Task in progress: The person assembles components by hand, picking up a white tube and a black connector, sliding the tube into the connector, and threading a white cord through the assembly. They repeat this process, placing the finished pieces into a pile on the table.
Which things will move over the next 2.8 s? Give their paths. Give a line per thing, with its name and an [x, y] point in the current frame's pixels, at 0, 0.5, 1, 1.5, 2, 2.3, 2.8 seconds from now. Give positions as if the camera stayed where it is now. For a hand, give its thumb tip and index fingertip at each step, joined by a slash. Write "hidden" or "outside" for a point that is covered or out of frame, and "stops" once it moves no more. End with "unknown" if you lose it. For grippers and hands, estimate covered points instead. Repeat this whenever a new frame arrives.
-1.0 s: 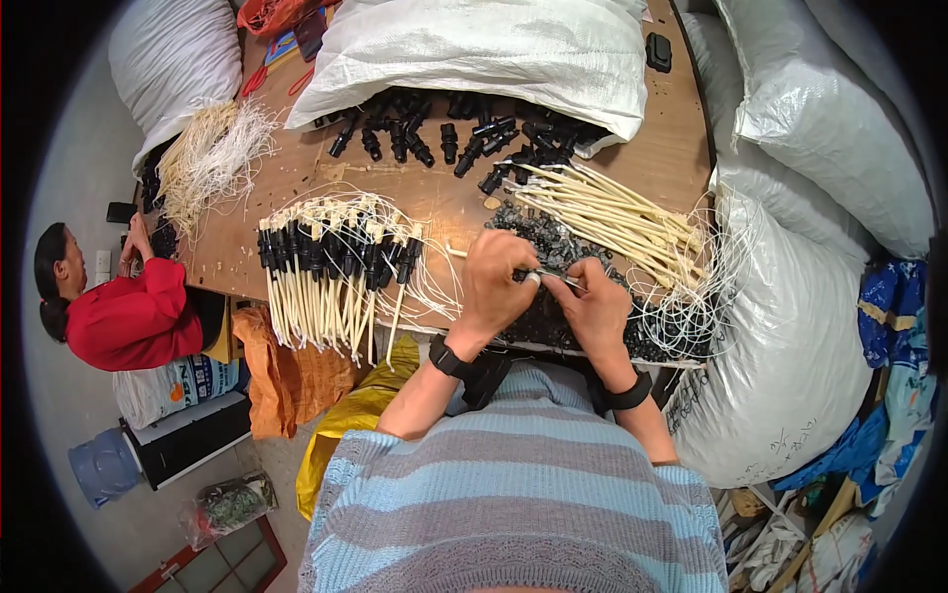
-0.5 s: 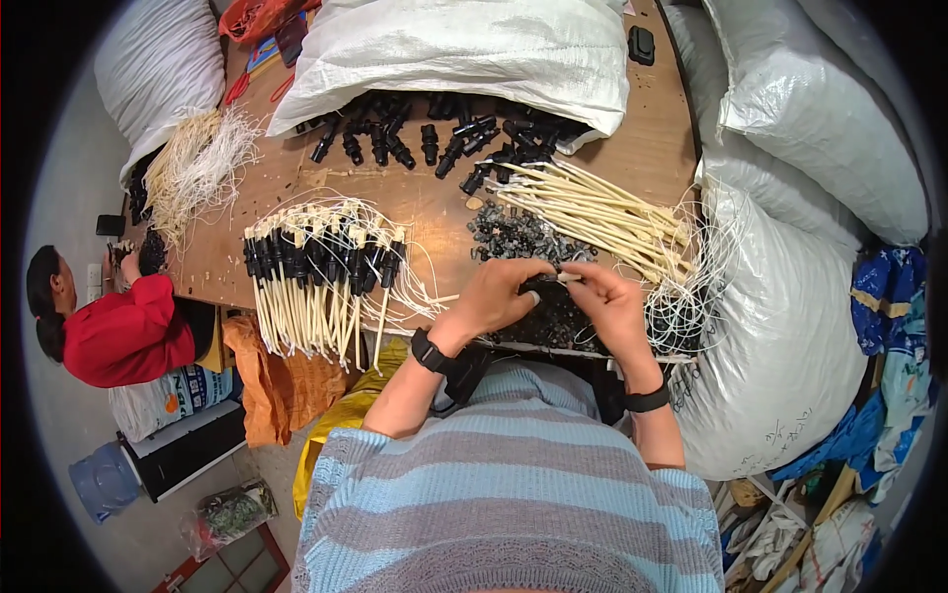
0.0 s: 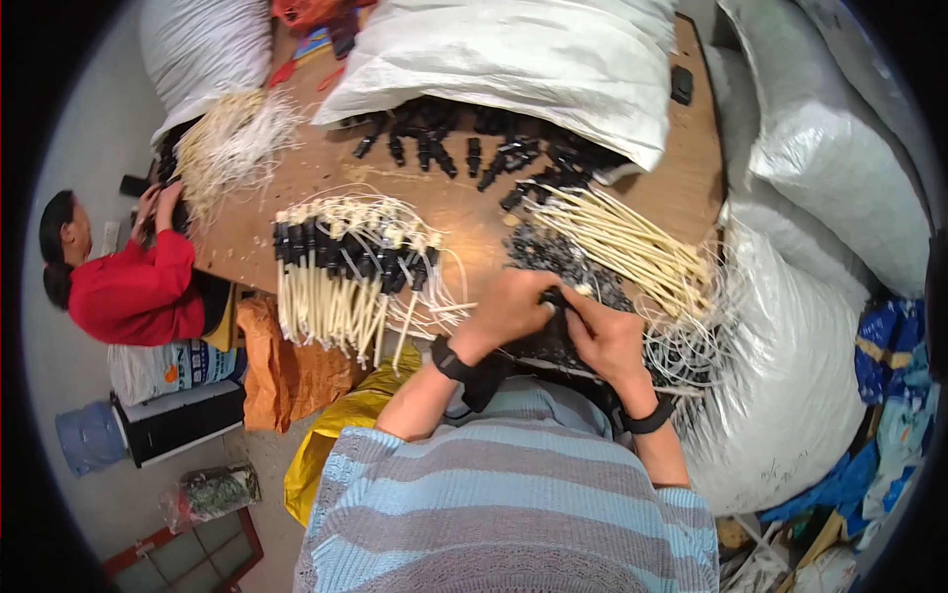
cream tube with black connector and white cord: [550, 296] [497, 272] [428, 265] stops
black plastic connector: [512, 199] [512, 199] [518, 193] [506, 234] [503, 258] [495, 260] [481, 265]
cream tube with white cord: hidden hidden hidden [587, 266] [562, 271] [557, 298] [471, 274]
left hand: [550, 308]/[563, 290] [483, 271]/[485, 260] [509, 217]/[529, 199] [508, 242]/[514, 226] [511, 263]/[521, 252] [510, 285]/[539, 280] [494, 279]/[494, 267]
right hand: [574, 313]/[572, 292] [569, 291]/[580, 282] [618, 285]/[624, 277] [631, 281]/[635, 276] [598, 295]/[596, 284] [586, 306]/[584, 289] [635, 302]/[629, 313]

